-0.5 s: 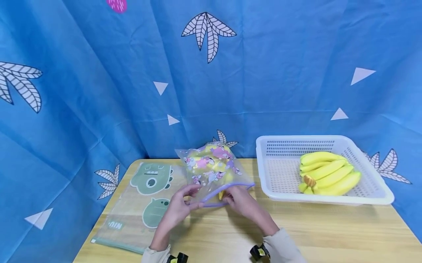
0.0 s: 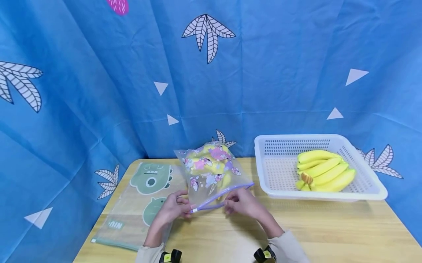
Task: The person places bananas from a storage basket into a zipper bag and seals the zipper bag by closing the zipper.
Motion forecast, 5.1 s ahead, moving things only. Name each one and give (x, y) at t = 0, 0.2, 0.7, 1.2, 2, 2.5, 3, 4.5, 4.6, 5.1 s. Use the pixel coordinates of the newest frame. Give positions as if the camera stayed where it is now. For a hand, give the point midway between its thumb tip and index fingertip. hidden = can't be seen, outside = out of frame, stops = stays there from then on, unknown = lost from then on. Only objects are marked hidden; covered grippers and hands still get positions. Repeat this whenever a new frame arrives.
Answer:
right hand: (221, 205) (217, 210) (209, 213) (202, 213) (196, 211) (195, 210) (196, 209) (207, 203) (207, 203) (220, 201)

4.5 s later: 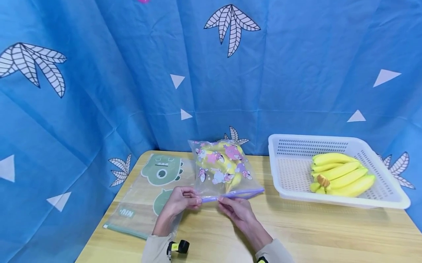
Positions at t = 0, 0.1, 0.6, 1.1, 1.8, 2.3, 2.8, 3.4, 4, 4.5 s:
left hand: (198, 200) (198, 199) (200, 200) (199, 202) (196, 202) (197, 203) (197, 205) (192, 201) (196, 198) (203, 188)
right hand: (219, 199) (219, 199) (232, 198) (228, 194) (237, 185) (224, 206) (215, 201) (226, 195) (231, 194) (233, 197)

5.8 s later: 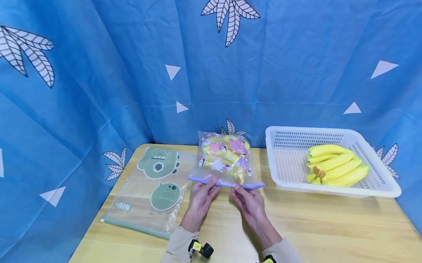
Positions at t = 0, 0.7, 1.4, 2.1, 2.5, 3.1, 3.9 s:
clear zipper bag with pink cartoon print and purple zipper: (225, 160) (224, 160) (224, 161) (223, 161) (222, 161) (234, 162) (236, 163)
left hand: (212, 179) (213, 181) (214, 181) (214, 182) (213, 181) (221, 178) (213, 184)
right hand: (234, 187) (236, 185) (240, 182) (239, 188) (250, 189) (261, 194) (268, 196)

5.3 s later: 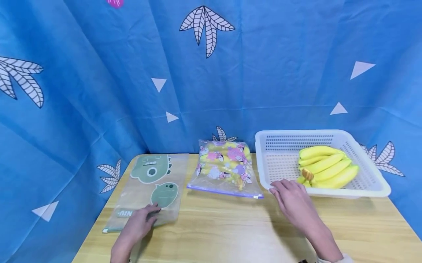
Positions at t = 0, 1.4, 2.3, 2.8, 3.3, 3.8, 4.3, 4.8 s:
clear zipper bag with green dinosaur print: (149, 192) (161, 177) (174, 169) (197, 176) (207, 180) (214, 176) (202, 169) (197, 170)
left hand: (156, 214) (149, 170) (166, 160) (205, 170) (226, 181) (206, 168) (180, 160) (164, 158)
right hand: (269, 188) (269, 188) (267, 187) (238, 175) (237, 176) (245, 175) (229, 168) (226, 165)

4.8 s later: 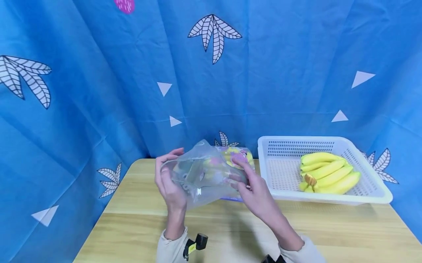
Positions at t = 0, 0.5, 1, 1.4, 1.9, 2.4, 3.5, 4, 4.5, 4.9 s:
clear zipper bag with green dinosaur print: (204, 174) (208, 172) (208, 173) (209, 172) (210, 172) (208, 166) (205, 170) (206, 167) (200, 166) (198, 166)
banana bunch with brown stem: (332, 177) (332, 177) (332, 177) (335, 176) (308, 171) (293, 158) (214, 159) (211, 158) (209, 157) (206, 158)
left hand: (172, 161) (183, 159) (188, 160) (188, 158) (190, 157) (192, 147) (202, 142) stops
right hand: (233, 169) (257, 169) (300, 177) (301, 178) (315, 162) (325, 154) (218, 155) (214, 164) (210, 167) (206, 167)

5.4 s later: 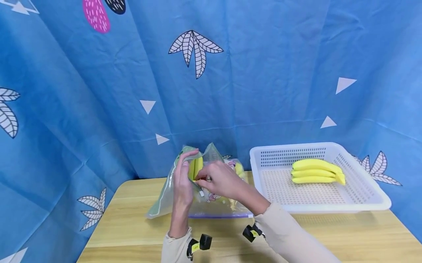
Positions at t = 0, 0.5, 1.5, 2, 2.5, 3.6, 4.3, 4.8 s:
clear zipper bag with green dinosaur print: (187, 183) (187, 182) (183, 183) (183, 182) (183, 183) (177, 184) (172, 186) (173, 188)
banana bunch with brown stem: (195, 172) (191, 175) (190, 175) (190, 176) (190, 176) hidden (165, 193) (163, 193)
banana bunch with yellow stem: (317, 172) (317, 172) hidden hidden (269, 164) (171, 176) (179, 181) (181, 173)
right hand: (194, 183) (225, 171) unknown

